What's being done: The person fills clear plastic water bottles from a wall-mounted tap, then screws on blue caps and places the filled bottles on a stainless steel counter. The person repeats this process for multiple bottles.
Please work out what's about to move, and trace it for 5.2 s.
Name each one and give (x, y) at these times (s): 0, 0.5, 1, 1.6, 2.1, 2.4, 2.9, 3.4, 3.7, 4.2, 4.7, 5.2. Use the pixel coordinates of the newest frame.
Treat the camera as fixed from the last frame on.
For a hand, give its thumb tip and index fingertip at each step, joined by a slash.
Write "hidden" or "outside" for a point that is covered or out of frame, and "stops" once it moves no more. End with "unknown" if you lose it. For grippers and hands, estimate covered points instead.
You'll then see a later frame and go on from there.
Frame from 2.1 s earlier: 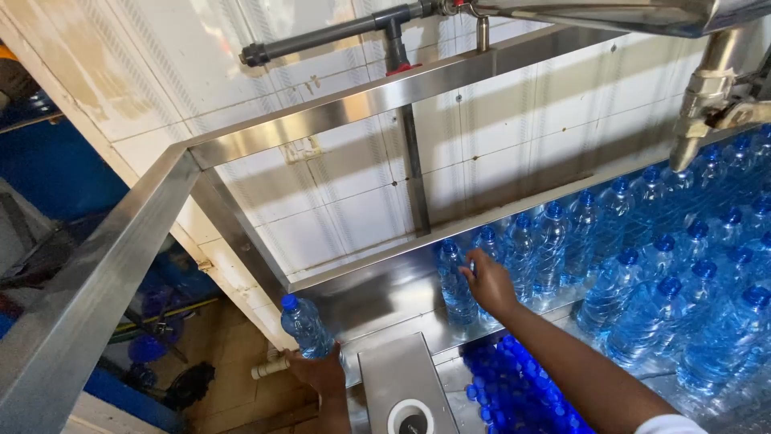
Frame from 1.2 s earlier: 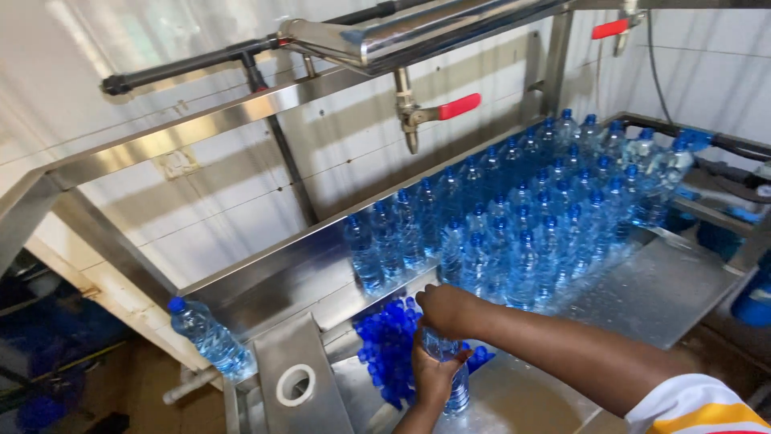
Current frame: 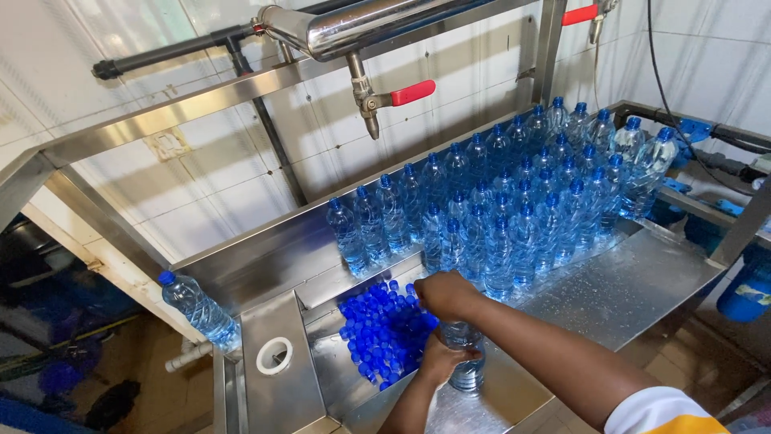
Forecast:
clear blue plastic water bottle: (461, 344) (462, 349) (436, 350) (363, 329) (295, 299) (256, 270) (228, 301) (227, 292) (220, 294) stops
clear blue plastic water bottle: (347, 236) (347, 236) (347, 236) (347, 236) (347, 236) (347, 236) (347, 236) (347, 236) (347, 236) (344, 242) (356, 284) (442, 355)
left hand: (483, 354)/(468, 322) (484, 357)/(451, 309) (390, 347)/(429, 354) (306, 339)/(311, 336) (238, 328)/(243, 319) (210, 301)/(204, 298) (250, 297)/(247, 293) (245, 288)/(233, 302) (250, 295)/(231, 311) (294, 300)/(292, 297) (382, 316)/(343, 286) (465, 364)/(432, 329)
right hand: (428, 301)/(426, 303) (438, 320)/(447, 318) (418, 321)/(415, 319) (414, 289)/(403, 279) (348, 234)/(370, 254) (285, 218)/(286, 227) (215, 275)/(218, 274) (351, 329)/(352, 324) (359, 343)/(350, 339) (342, 203)/(341, 200) (352, 247)/(358, 245) (395, 307)/(399, 308)

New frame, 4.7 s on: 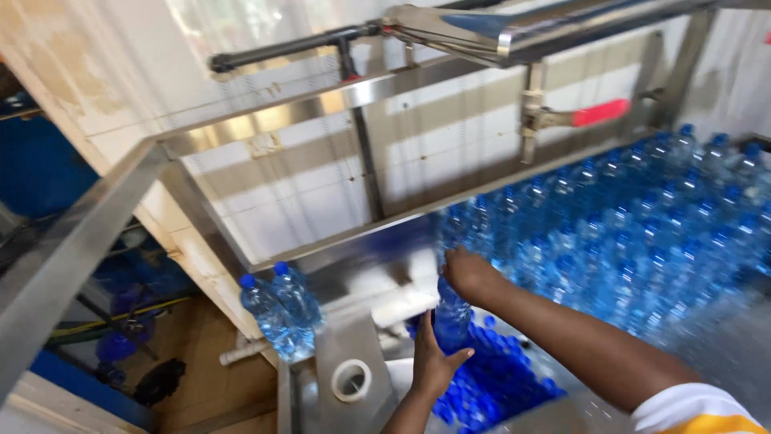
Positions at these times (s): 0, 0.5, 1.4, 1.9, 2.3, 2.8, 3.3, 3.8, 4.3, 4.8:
clear blue plastic water bottle: (452, 311) (563, 413) (580, 421) (582, 423) outside (525, 366) (435, 353) (377, 300) (336, 285) (329, 287)
left hand: (472, 349)/(427, 308) (573, 421)/(528, 372) (584, 433)/(554, 390) outside/(527, 375) outside/(535, 374) (443, 380)/(440, 361) (368, 365)/(366, 356) (341, 318)/(321, 288) (373, 293)/(365, 284) (357, 302)/(348, 298)
right hand: (445, 268)/(450, 267) (499, 345)/(501, 345) (512, 361)/(520, 376) (542, 376)/(545, 375) (544, 390)/(546, 384) (565, 287)/(566, 300) (488, 276)/(484, 294) (435, 247)/(450, 282) (336, 251)/(349, 252) (406, 346)/(407, 339)

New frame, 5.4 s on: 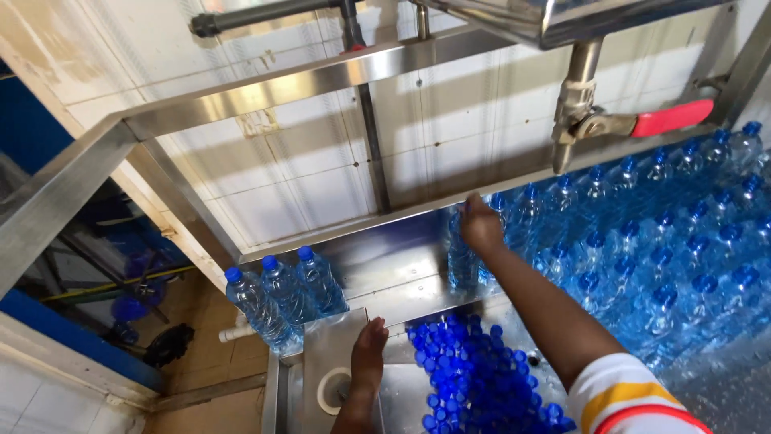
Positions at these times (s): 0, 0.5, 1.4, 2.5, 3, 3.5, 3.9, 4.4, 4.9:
clear blue plastic water bottle: (461, 251) (465, 266) (509, 423) (509, 416) (514, 392) (502, 241) (503, 253) (499, 302) (469, 352)
red tap lever handle: (667, 119) (667, 119) (667, 119) (667, 119) (667, 119) (685, 94) (677, 83) (665, 122) (665, 122)
left hand: (386, 325)/(382, 318) (440, 349)/(421, 329) outside/(486, 367) outside/(481, 378) (533, 391)/(494, 349) (525, 243)/(464, 220) (524, 255)/(463, 231) (511, 295)/(453, 260) (421, 341)/(392, 295)
right hand: (464, 207)/(467, 207) (450, 230)/(448, 231) (484, 373)/(461, 374) (449, 346)/(448, 350) (497, 254)/(486, 255) (610, 76)/(590, 95) (599, 71)/(591, 89) (486, 226)/(491, 233) (476, 279)/(464, 278)

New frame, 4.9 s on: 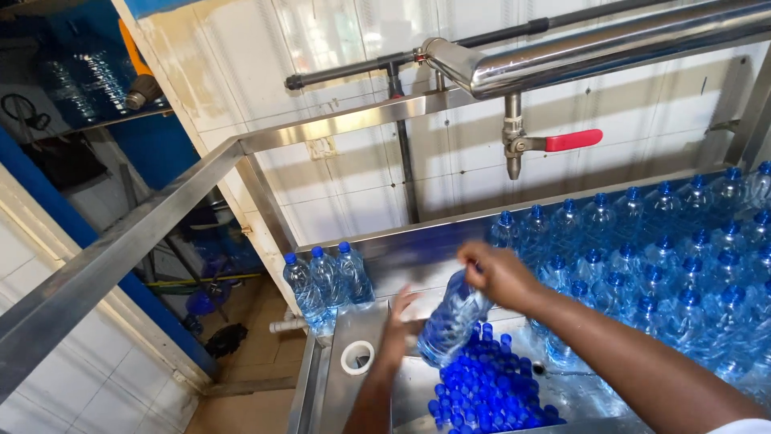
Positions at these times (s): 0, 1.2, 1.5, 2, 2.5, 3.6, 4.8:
clear blue plastic water bottle: (454, 318) (420, 302) (404, 263) (383, 272) stops
clear blue plastic water bottle: (505, 235) (505, 235) (505, 235) (505, 235) (505, 235) (497, 263) (462, 324)
left hand: (426, 322)/(408, 286) (380, 306)/(384, 294) (402, 306)/(382, 287) (413, 302)/(399, 284) (412, 314)/(402, 305) (437, 349)/(446, 360) (436, 374)/(407, 329)
right hand: (470, 270)/(460, 268) (499, 270)/(505, 297) (426, 230)/(437, 229) (385, 259)/(395, 251) (424, 413)/(434, 417) (491, 252)/(493, 250) (506, 283)/(527, 280)

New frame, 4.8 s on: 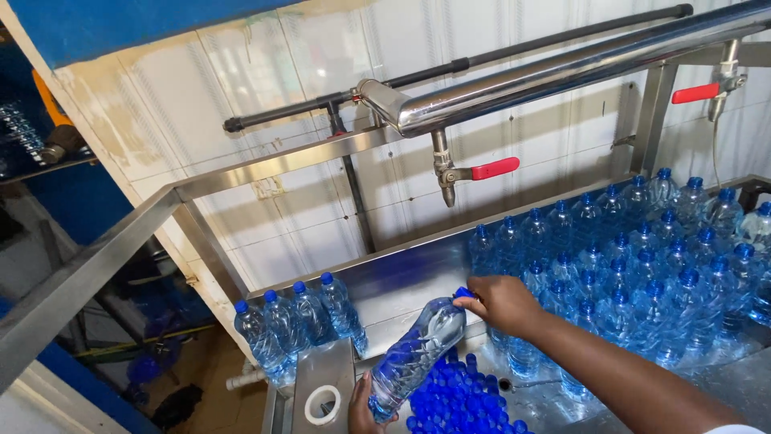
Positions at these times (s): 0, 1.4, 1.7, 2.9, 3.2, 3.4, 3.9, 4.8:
clear blue plastic water bottle: (417, 353) (364, 304) stops
clear blue plastic water bottle: (501, 304) (501, 304) (501, 304) (501, 304) (501, 304) (504, 313) (454, 363) (414, 380)
left hand: (401, 408)/(368, 365) (385, 411)/(347, 375) (388, 426)/(352, 379) unknown
right hand: (455, 305)/(474, 300) (373, 278)/(381, 270) (377, 314)/(389, 313) (475, 346)/(476, 346) (515, 297)/(517, 292) (516, 303)/(509, 297) (502, 314)/(489, 307) (465, 319)/(458, 328)

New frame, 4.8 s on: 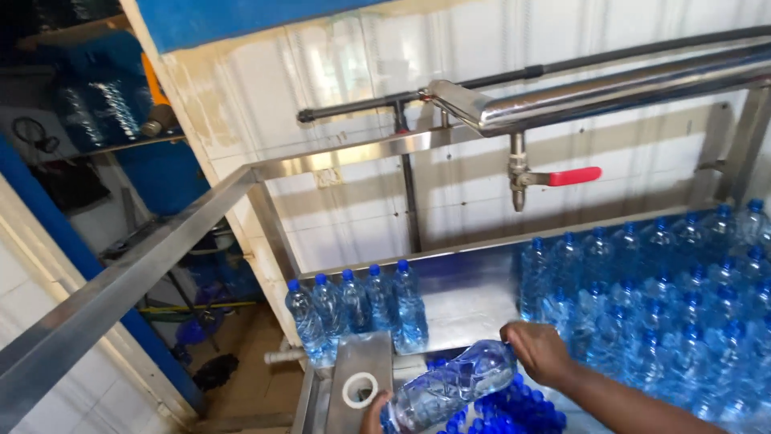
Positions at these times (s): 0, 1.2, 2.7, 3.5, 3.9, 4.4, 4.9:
clear blue plastic water bottle: (451, 386) (303, 377) (316, 346) (322, 352) stops
clear blue plastic water bottle: (557, 315) (557, 315) (557, 315) (557, 315) (557, 315) (556, 336) (531, 347)
left hand: (394, 399)/(389, 384) (331, 377)/(293, 373) (326, 359)/(298, 355) (470, 374)/(475, 382) (476, 396)/(484, 392) (456, 379)/(459, 391) (450, 384)/(457, 408)
right hand: (512, 333)/(502, 341) (361, 347)/(359, 335) (543, 380)/(541, 372) (520, 406)/(522, 397) (478, 402)/(476, 398) (546, 294)/(545, 298) (542, 319)/(529, 307)

